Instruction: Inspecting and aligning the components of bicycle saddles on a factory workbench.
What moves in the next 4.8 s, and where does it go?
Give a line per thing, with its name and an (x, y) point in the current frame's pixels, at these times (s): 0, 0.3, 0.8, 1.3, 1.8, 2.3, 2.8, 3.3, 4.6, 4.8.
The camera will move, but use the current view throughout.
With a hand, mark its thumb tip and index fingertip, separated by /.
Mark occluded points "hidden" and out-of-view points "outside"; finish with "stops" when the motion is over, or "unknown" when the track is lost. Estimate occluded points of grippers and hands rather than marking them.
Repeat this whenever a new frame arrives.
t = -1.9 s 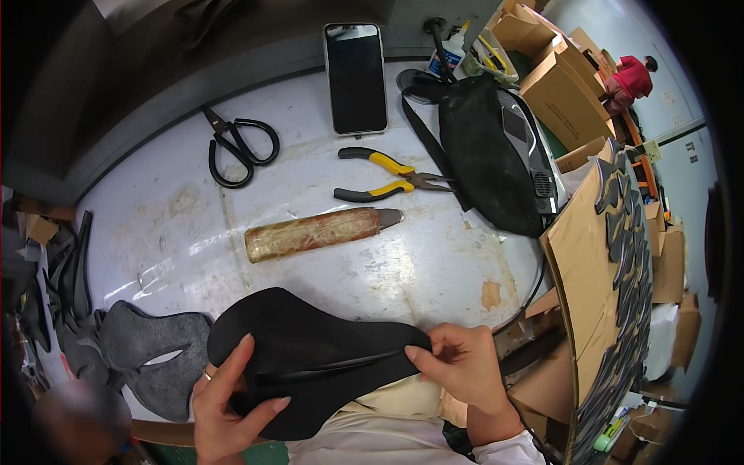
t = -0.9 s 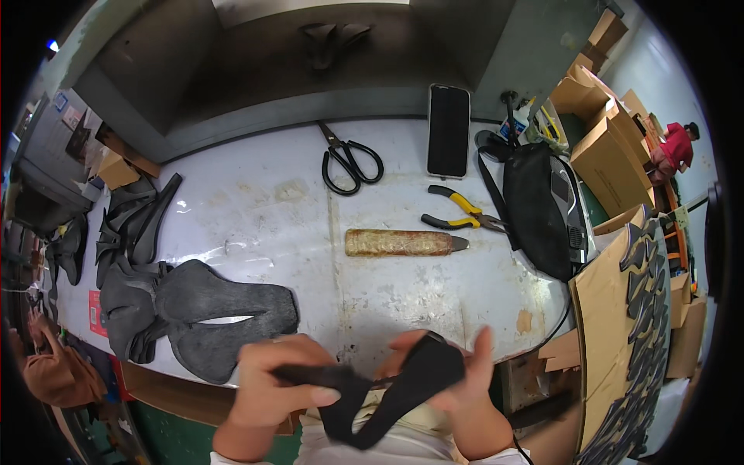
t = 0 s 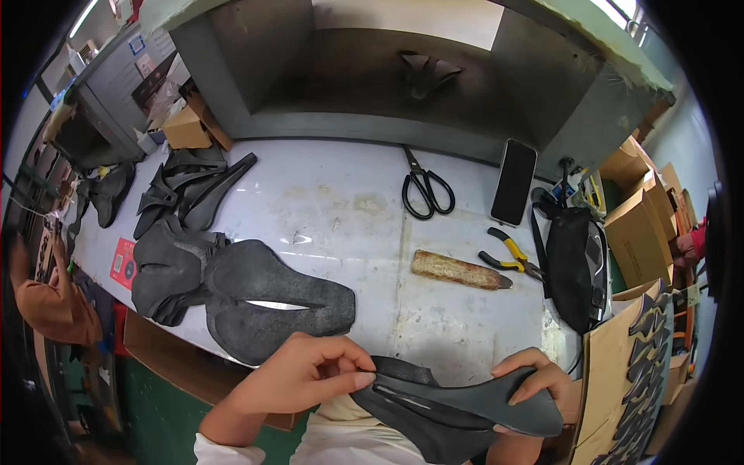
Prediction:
black bicycle saddle with cover: (459, 409) (466, 408) (511, 410) (522, 404) (519, 409) (503, 409) (504, 406) (498, 399) (464, 382) (465, 382)
left hand: (365, 376)/(363, 366) (383, 392)/(384, 381) (407, 403)/(416, 400) (416, 403)/(422, 401) (415, 415)/(423, 410) (416, 416)/(415, 415) (415, 422)/(444, 398) (402, 418)/(427, 396) (433, 371)/(424, 324) (433, 373)/(423, 328)
right hand: (487, 424)/(514, 395) (490, 424)/(520, 393) (468, 418)/(483, 409) (435, 424)/(434, 413) (432, 427)/(441, 422) (431, 424)/(442, 413) (432, 430)/(430, 422) (463, 396)/(455, 393) (450, 404)/(432, 410) (450, 409)/(434, 413)

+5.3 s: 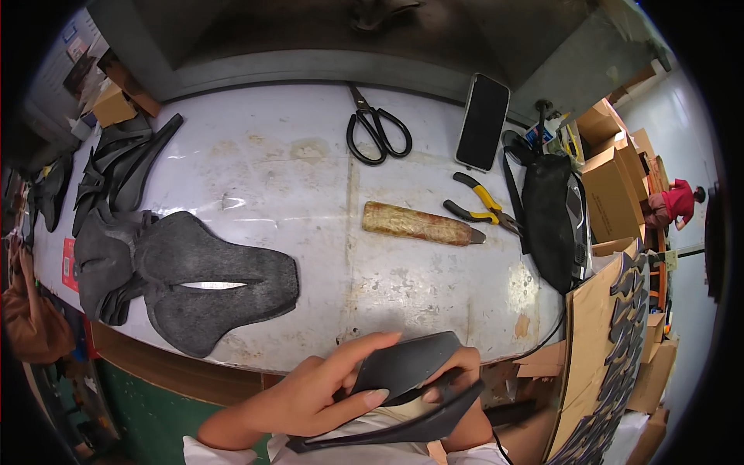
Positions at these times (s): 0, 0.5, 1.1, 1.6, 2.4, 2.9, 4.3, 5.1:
black bicycle saddle with cover: (401, 393) (402, 403) (385, 431) (391, 436) (406, 425) (390, 359) (394, 392) (387, 424)
left hand: (374, 393)/(383, 336) (376, 406)/(386, 333) (377, 419)/(402, 385) (375, 424)/(402, 392) (382, 420)/(408, 387) (369, 387)/(323, 292) (368, 414)/(385, 347) (375, 420)/(410, 383)
right hand: (427, 385)/(424, 379) (419, 398)/(440, 387) (393, 422)/(410, 413) (399, 441)/(420, 427) (400, 434)/(422, 391) (456, 378)/(438, 370) (396, 387)/(388, 381) (419, 396)/(419, 392)

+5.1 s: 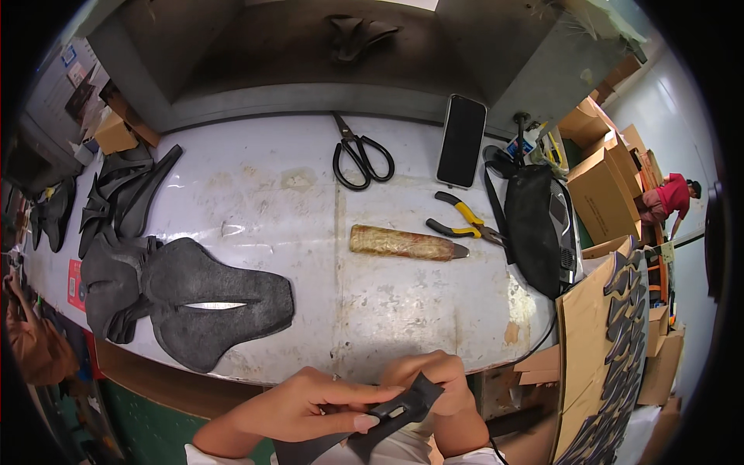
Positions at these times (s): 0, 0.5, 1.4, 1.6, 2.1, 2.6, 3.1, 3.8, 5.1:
black bicycle saddle with cover: (378, 428) (402, 431) (400, 418) (401, 418) (418, 396) (417, 398) (416, 399) (398, 379) (345, 305)
left hand: (366, 424)/(396, 389) (377, 434)/(403, 410) (370, 430)/(393, 391) (370, 425)/(396, 390) (363, 417)/(377, 377) (362, 418)/(377, 386) (374, 427)/(389, 380) (360, 393)/(359, 348) (331, 371)/(281, 320)
right hand: (407, 402)/(408, 399) (398, 420)/(404, 405) (399, 406)/(390, 393) (390, 412)/(386, 395) (387, 435)/(359, 406) (379, 419)/(356, 403) (393, 420)/(373, 384) (365, 424)/(358, 367) (373, 405)/(359, 413)

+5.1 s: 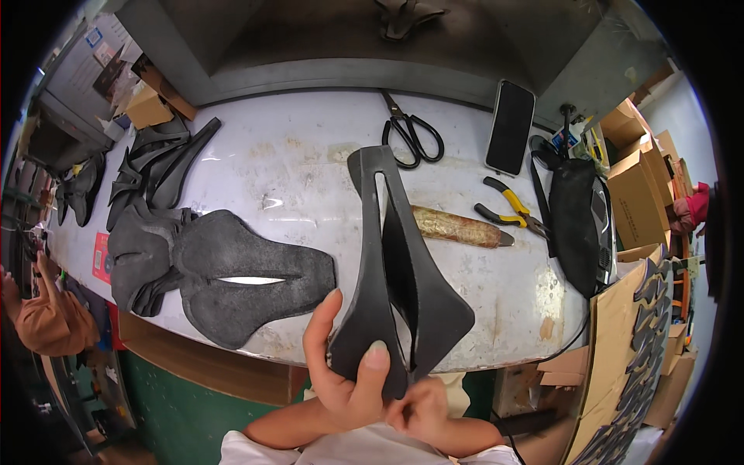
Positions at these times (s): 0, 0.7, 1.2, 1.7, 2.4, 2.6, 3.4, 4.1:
black bicycle saddle with cover: (395, 285) (377, 274) (416, 352) (417, 307) (335, 339) (350, 347) (335, 347) (387, 367)
left hand: (374, 354)/(326, 297) (367, 343)/(327, 285) (369, 418)/(359, 340) (370, 359)/(331, 315) (381, 389)/(387, 324) (392, 392)/(389, 329) (374, 413)/(381, 376) (391, 430)/(390, 394)
right hand: (409, 391)/(393, 399) (464, 396)/(474, 339) (482, 395)/(451, 356) (409, 399)/(446, 401) (391, 359)/(405, 360) (400, 358)/(410, 359) (406, 352)/(395, 367) (418, 395)/(400, 394)

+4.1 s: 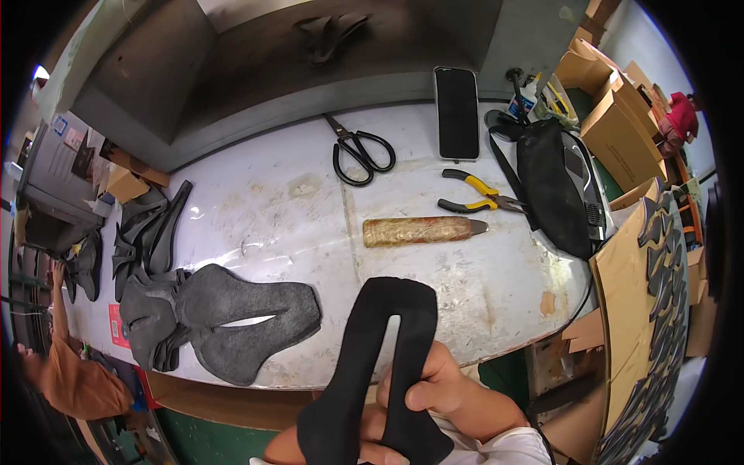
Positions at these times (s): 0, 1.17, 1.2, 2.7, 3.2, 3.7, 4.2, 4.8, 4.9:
black bicycle saddle with cover: (378, 378) (322, 397) (325, 397) (341, 383) (352, 383) (276, 323) (276, 333) (388, 405) (389, 407)
left hand: (396, 437)/(393, 402) (282, 350)/(359, 353) (290, 351)/(363, 350) (356, 370)/(363, 351) (351, 374)/(382, 361) (348, 367)/(340, 332) (344, 384)/(326, 339) (360, 377)/(378, 366) (375, 373)/(381, 379)
right hand: (404, 401)/(392, 402) (393, 364)/(396, 381) (397, 355)/(396, 375) (397, 385)/(390, 391) (407, 404)/(392, 417) (424, 366)/(413, 349) (390, 388)/(413, 360) (416, 350)/(423, 312) (399, 358)/(408, 322)

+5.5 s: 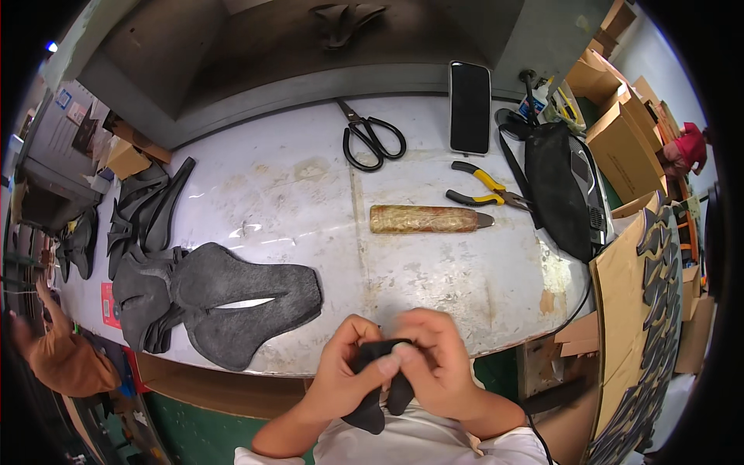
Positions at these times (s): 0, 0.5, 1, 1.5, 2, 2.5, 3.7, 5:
black bicycle saddle with cover: (378, 386) (394, 401) (395, 390) (254, 30) stops
black bicycle saddle with cover: (346, 23) (346, 23) (346, 23) (346, 23) (360, 66) (385, 381) (402, 415) (381, 395)
left hand: (385, 356)/(382, 343) (388, 349)/(397, 350) (397, 327)/(391, 331) (283, 49)/(271, 47) (362, 106)/(371, 85) (402, 359)/(401, 331) (384, 378)/(388, 365) (358, 348)/(361, 337)
right hand: (398, 347)/(409, 313) (406, 347)/(415, 371) (488, 312)/(456, 323) (487, 321)/(475, 326) (490, 327)/(471, 321) (456, 341)/(453, 319) (399, 348)/(401, 361) (388, 409)/(398, 408)

